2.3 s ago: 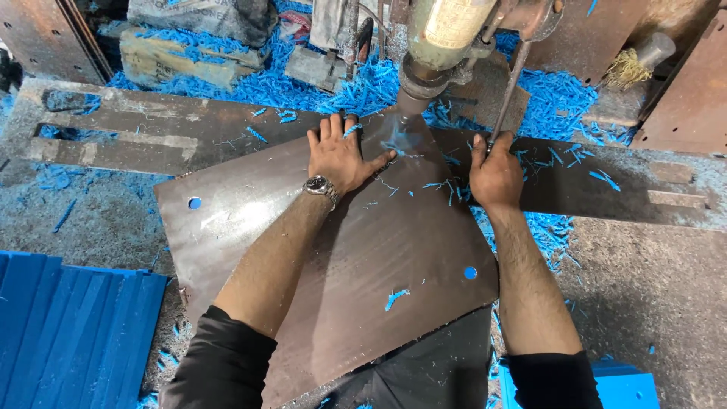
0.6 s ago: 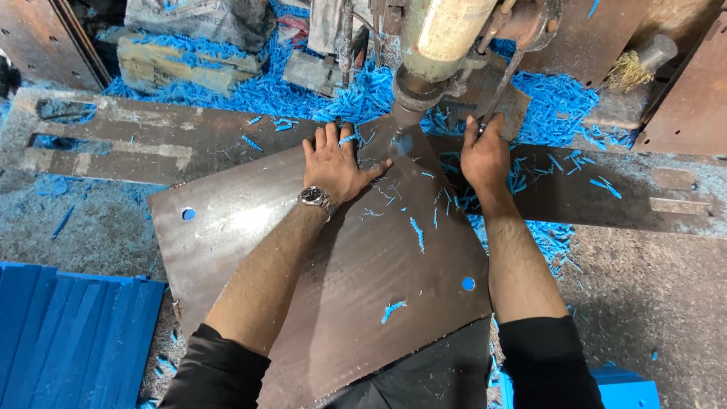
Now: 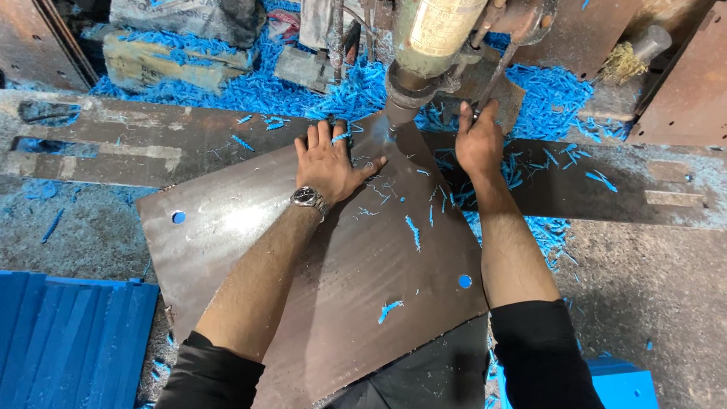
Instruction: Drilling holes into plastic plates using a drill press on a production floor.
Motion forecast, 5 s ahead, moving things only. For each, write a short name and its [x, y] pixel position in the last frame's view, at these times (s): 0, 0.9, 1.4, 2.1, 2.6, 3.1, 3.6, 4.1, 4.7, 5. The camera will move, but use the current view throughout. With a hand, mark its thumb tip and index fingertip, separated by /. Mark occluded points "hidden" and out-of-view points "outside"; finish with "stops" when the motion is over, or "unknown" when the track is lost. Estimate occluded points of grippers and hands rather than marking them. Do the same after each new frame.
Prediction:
brown plate with corner holes: [319, 268] [317, 269] [318, 269] [319, 271] [318, 272] [319, 274] [325, 277] [322, 278] [325, 280] [320, 306]
metal drill press feed lever: [496, 75] [491, 70] [491, 66] [490, 67] [489, 63] [492, 60] [493, 68] [495, 97] [512, 104] [526, 129]
left hand: [382, 164]/[342, 125] [379, 166]/[340, 126] [378, 164]/[338, 127] [382, 167]/[340, 129] [383, 164]/[337, 132] [383, 169]/[337, 134] [383, 177]/[338, 139] [382, 170]/[334, 131] [384, 181]/[340, 145] [402, 221]/[359, 170]
right hand: [464, 106]/[488, 101] [461, 93]/[488, 88] [460, 85]/[489, 80] [466, 81]/[495, 68] [469, 79]/[499, 57] [485, 48]/[473, 45] [466, 46]/[468, 44] [459, 126]/[479, 142] outside/[670, 0] [606, 276]/[560, 249]

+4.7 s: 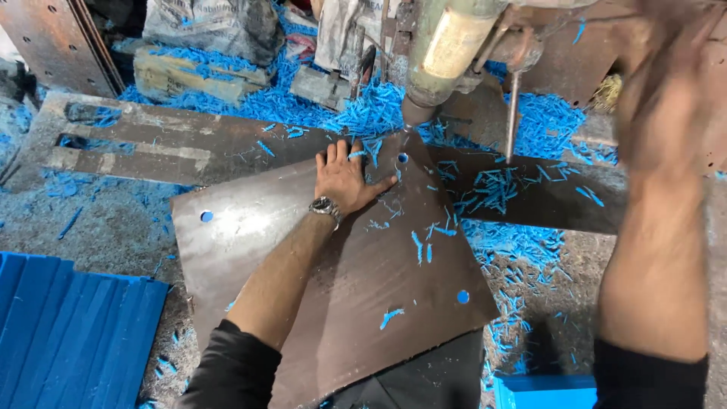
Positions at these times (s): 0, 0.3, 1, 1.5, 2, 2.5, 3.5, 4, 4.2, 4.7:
brown plate with corner holes: [334, 268] [328, 291] [334, 303] [335, 300] [291, 298] [291, 299] [340, 304] [358, 278] [358, 279] [375, 272]
metal drill press feed lever: [513, 105] [529, 136] stops
left hand: [394, 178]/[355, 143] [409, 214]/[371, 166] outside outside/[246, 376] [112, 349]/[86, 367] [164, 315]/[152, 331] [232, 261]/[230, 261] [259, 221]/[248, 236] [254, 224]/[248, 239] [270, 231]/[261, 236]
right hand: [699, 38]/[652, 15] [597, 264]/[556, 242] [500, 317]/[507, 309] [464, 341]/[488, 360] [425, 360]/[434, 313] [449, 319]/[430, 286] [465, 408]/[462, 376] [474, 394]/[478, 350] [468, 403]/[476, 361] outside/[415, 388]

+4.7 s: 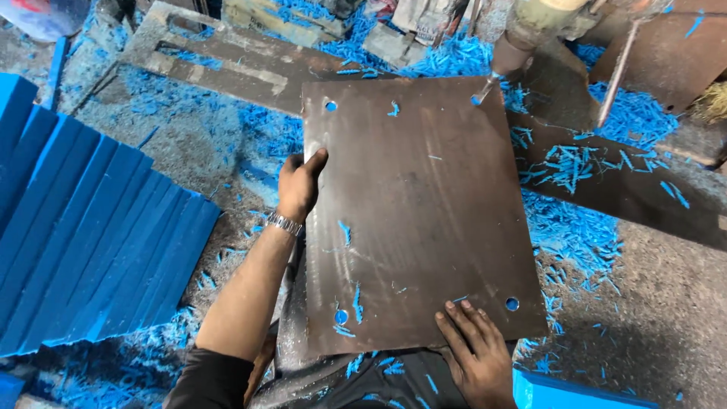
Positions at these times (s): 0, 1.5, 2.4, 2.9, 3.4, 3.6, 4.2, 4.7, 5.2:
brown plate with corner holes: [416, 207] [408, 212] [404, 213] [399, 218] stops
metal drill press feed lever: [618, 70] [618, 70] [618, 70] [606, 41] [687, 4] [669, 15] [647, 30] [641, 38] [637, 42]
left hand: [321, 154]/[310, 163] [460, 123]/[430, 74] [457, 125]/[430, 79] [457, 124]/[421, 80] stops

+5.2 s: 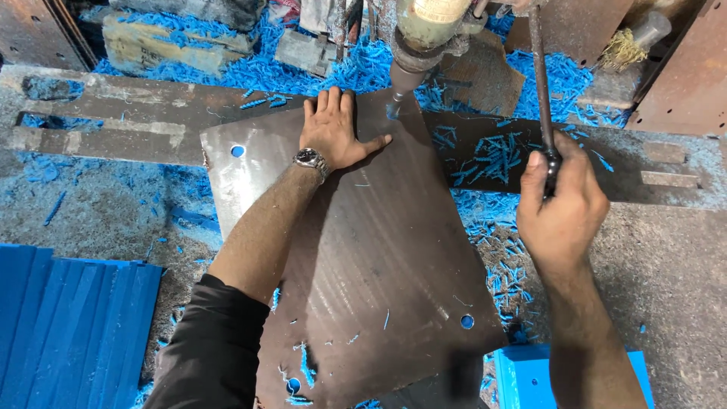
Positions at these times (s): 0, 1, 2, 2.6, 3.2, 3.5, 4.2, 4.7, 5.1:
metal drill press feed lever: [542, 82] [530, 86] [526, 82] [521, 86] [514, 86] [508, 86] [504, 86] [499, 83] [495, 82]
right hand: [538, 159]/[559, 140] [525, 156]/[539, 143] [515, 156]/[526, 143] [501, 154]/[515, 147] [490, 152]/[506, 149] [486, 150]/[503, 148] [480, 146]/[504, 151] [471, 138]/[492, 146] [468, 135]/[491, 142]

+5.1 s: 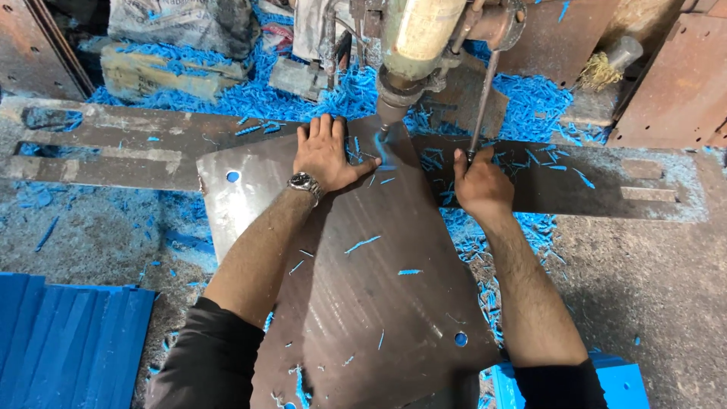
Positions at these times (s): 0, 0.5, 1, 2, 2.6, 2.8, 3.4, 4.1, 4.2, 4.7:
metal drill press feed lever: [484, 102] [484, 99] [476, 96] [476, 89] [469, 88] [471, 87] [469, 77] [470, 77] [468, 72] [467, 69]
right hand: [459, 154]/[482, 160] [456, 148]/[479, 155] [450, 142]/[483, 144] [445, 129]/[470, 134] [443, 118]/[467, 123] [443, 113]/[470, 116] [443, 94]/[471, 96] [446, 84]/[468, 83] [446, 84]/[468, 81] [454, 78]/[455, 71]

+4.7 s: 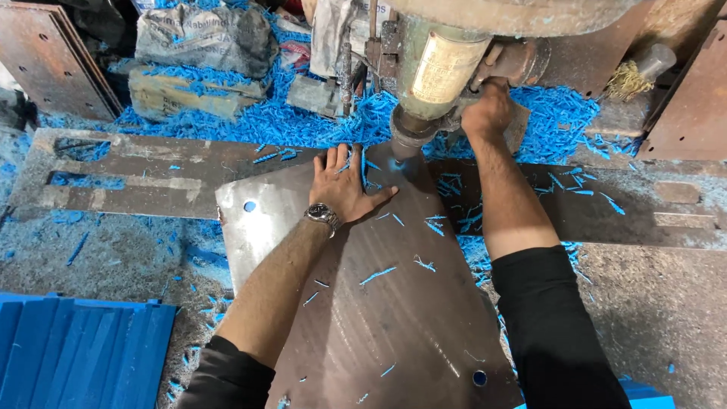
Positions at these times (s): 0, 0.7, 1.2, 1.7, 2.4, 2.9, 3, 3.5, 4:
brown plate with corner holes: [361, 298] [361, 302] [359, 301] [364, 300] [362, 341] [362, 340] [364, 348] [358, 352] [253, 341]
metal drill press feed lever: [494, 84] [501, 88] [508, 85] [513, 116] [536, 136] stops
left hand: [395, 194]/[355, 145] [398, 197]/[358, 147] [400, 195]/[357, 145] [398, 195]/[357, 148] [397, 224]/[352, 178] outside outside outside outside
right hand: [481, 95]/[482, 87] [509, 41]/[542, 36] [477, 92]/[493, 106] outside/[677, 124] [502, 304]/[489, 310] [591, 370]/[575, 368] [559, 380]/[551, 373] [476, 356]/[506, 369] outside

